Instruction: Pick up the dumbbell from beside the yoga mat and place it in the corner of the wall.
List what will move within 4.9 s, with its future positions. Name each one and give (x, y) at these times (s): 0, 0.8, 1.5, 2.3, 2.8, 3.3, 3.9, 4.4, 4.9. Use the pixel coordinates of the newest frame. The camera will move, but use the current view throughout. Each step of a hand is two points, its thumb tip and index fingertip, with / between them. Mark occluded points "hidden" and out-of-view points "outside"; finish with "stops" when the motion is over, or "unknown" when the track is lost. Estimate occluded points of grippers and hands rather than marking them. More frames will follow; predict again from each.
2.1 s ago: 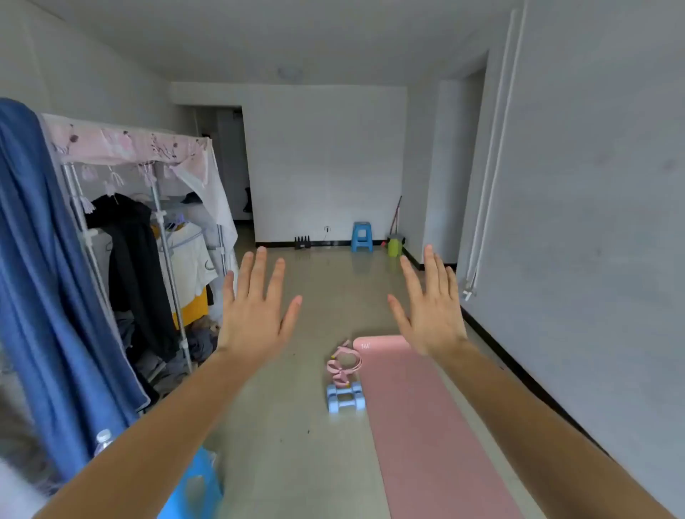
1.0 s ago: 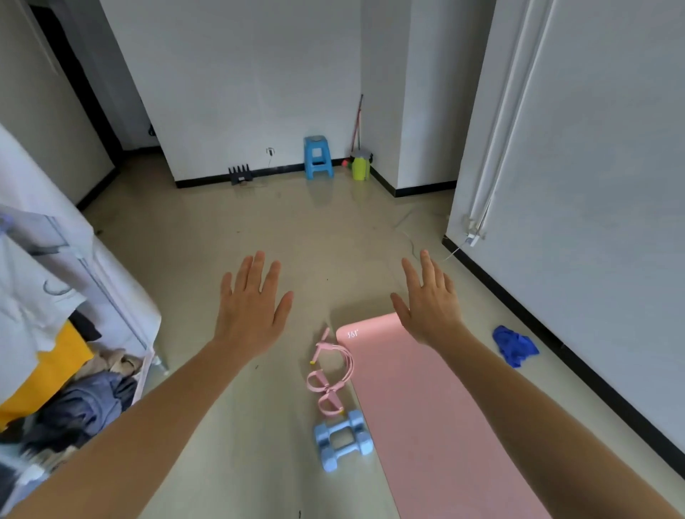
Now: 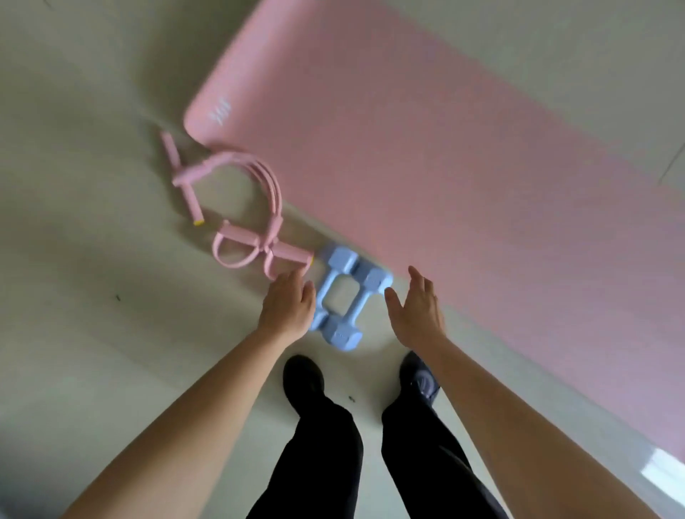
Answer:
light blue dumbbell: (326, 287) (321, 314) hidden hidden hidden hidden hidden hidden outside
light blue dumbbell: (358, 305) (389, 324) hidden hidden hidden hidden hidden hidden outside
left hand: (304, 285)/(302, 273) (318, 298)/(327, 306) unknown
right hand: (390, 290)/(413, 267) (389, 319)/(383, 315) unknown

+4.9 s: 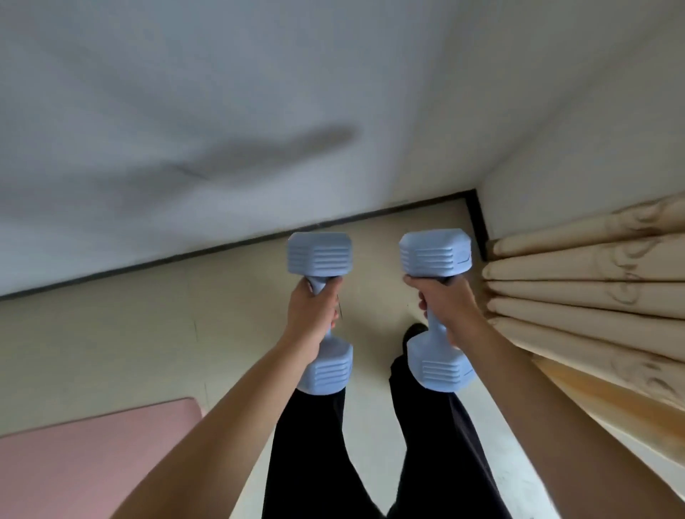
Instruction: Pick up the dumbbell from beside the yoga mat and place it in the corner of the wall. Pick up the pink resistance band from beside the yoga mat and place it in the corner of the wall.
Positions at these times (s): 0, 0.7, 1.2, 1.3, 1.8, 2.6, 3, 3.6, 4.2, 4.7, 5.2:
light blue dumbbell: (322, 312) (331, 274) (336, 253) (338, 252) (339, 258) stops
light blue dumbbell: (438, 310) (376, 271) (368, 246) stops
left hand: (341, 277)/(334, 288) (335, 264)/(334, 269) (338, 248)/(339, 250) (337, 249)/(339, 249) (275, 192)/(260, 172) unknown
right hand: (402, 278)/(414, 281) (367, 264)/(369, 265) (362, 242)/(362, 243) (366, 243)/(364, 239) (364, 181)/(373, 157) unknown

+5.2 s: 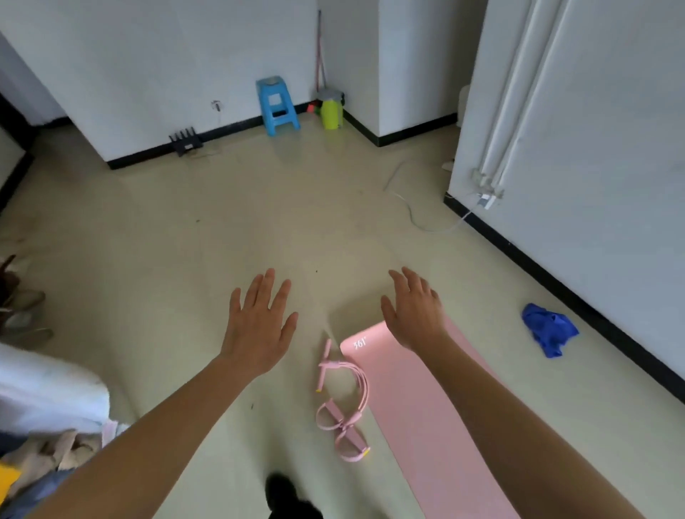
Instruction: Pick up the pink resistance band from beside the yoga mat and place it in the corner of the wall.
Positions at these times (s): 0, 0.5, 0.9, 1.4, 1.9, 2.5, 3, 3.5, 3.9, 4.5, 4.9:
pink resistance band: (345, 400) (345, 400) (345, 400) (343, 391) (342, 388) (388, 299) (408, 410) outside hidden hidden hidden
left hand: (292, 313)/(281, 287) (319, 280)/(324, 266) (328, 341)/(334, 332) (335, 377)/(340, 359) (325, 367)/(328, 362) (358, 264)/(356, 261) (420, 313)/(432, 317) outside unknown
right hand: (385, 296)/(394, 271) (370, 304)/(386, 297) (356, 373)/(370, 374) (347, 411)/(363, 416) (353, 408)/(362, 409) (402, 343)/(416, 340) outside unknown

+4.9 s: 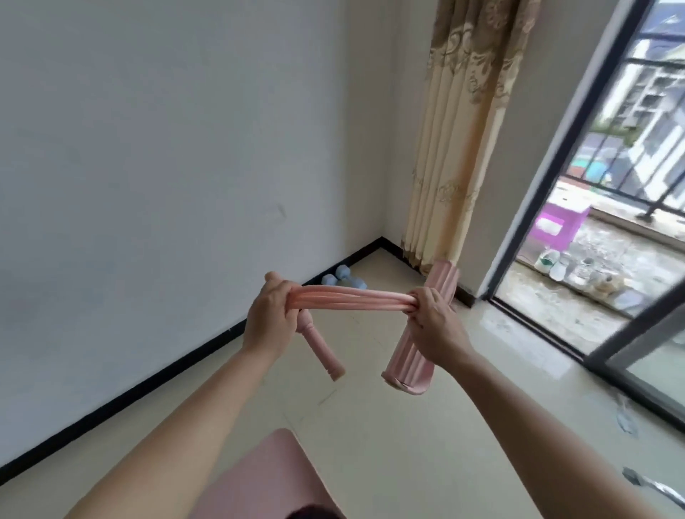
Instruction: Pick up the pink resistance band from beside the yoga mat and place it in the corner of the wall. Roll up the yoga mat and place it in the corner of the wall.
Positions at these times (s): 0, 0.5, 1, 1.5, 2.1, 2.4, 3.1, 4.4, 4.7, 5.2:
pink resistance band: (362, 312) (315, 240) (314, 230) (322, 275) (309, 305) (310, 310) stops
left hand: (289, 303)/(301, 293) (272, 239)/(276, 235) (285, 225)/(285, 226) (298, 271)/(297, 275) (295, 311)/(293, 314) (297, 322)/(296, 326) (284, 243)/(273, 239) (382, 387)/(376, 449) unknown
right hand: (415, 311)/(410, 301) (346, 226)/(344, 223) (337, 215)/(335, 212) (336, 264)/(334, 262) (320, 297)/(314, 295) (322, 301)/(313, 297) (312, 241)/(314, 230) (265, 299)/(211, 259) outside unknown

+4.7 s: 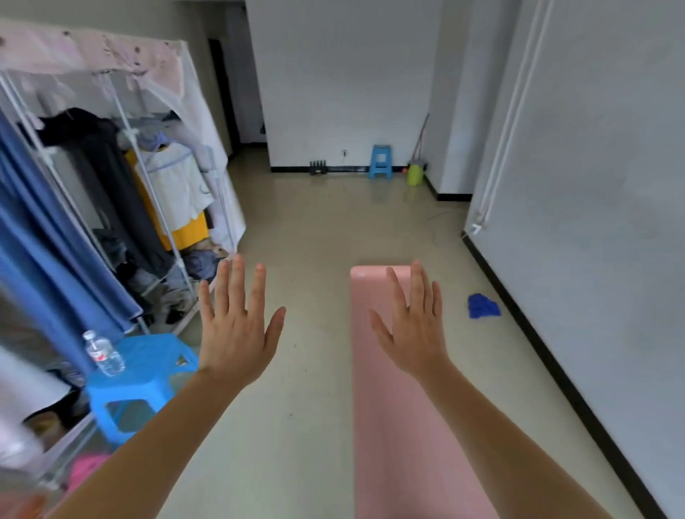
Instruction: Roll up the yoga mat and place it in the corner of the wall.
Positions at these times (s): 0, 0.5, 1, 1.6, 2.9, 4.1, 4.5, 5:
pink yoga mat: (407, 401) (407, 401) (407, 401) (407, 401) (407, 401) (407, 401) (386, 283) (385, 287)
left hand: (279, 307)/(254, 267) (258, 214)/(244, 192) (248, 165)/(239, 151) (311, 146)/(309, 134) (395, 157)/(405, 152) (384, 249)/(389, 254) (381, 269)/(386, 275) (381, 275)/(388, 283)
right hand: (374, 310)/(395, 271) (308, 226)/(322, 203) (286, 177)/(297, 161) (334, 160)/(345, 149) (387, 170)/(395, 166) (372, 248)/(372, 253) (373, 270)/(371, 275) (375, 280)/(372, 285)

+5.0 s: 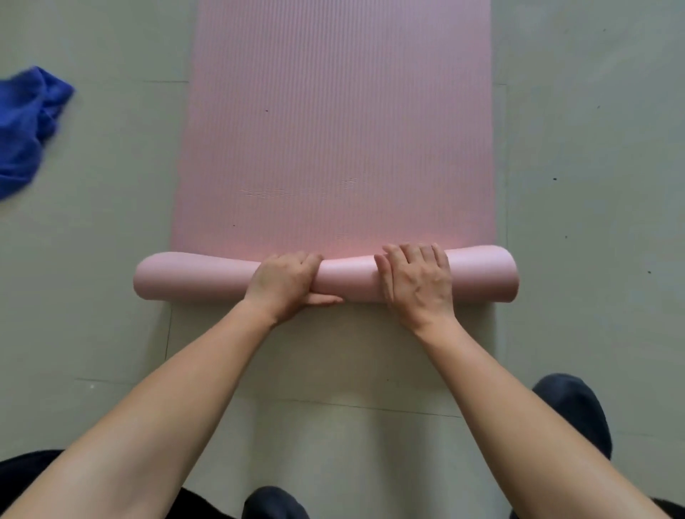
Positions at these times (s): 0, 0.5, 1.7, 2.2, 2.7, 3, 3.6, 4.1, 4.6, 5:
pink yoga mat: (337, 193) (333, 182) (331, 160) (350, 180) (351, 161) (352, 177) (352, 150) (353, 138) stops
left hand: (341, 298)/(313, 267) (323, 242)/(309, 232) (332, 206)/(300, 200) (367, 212)/(336, 214) (328, 243)/(330, 169) (320, 243)/(332, 204) (337, 239)/(330, 151) (328, 208)/(331, 174) (351, 201)/(334, 173) (359, 208)/(328, 181)
right hand: (381, 256)/(392, 255) (394, 204)/(411, 214) (384, 247)/(389, 175) (402, 263)/(412, 214) (392, 243)/(407, 159) (432, 244)/(411, 179) (416, 232)/(416, 149) (420, 208)/(411, 158) (456, 170)/(469, 145) (428, 242)/(428, 167)

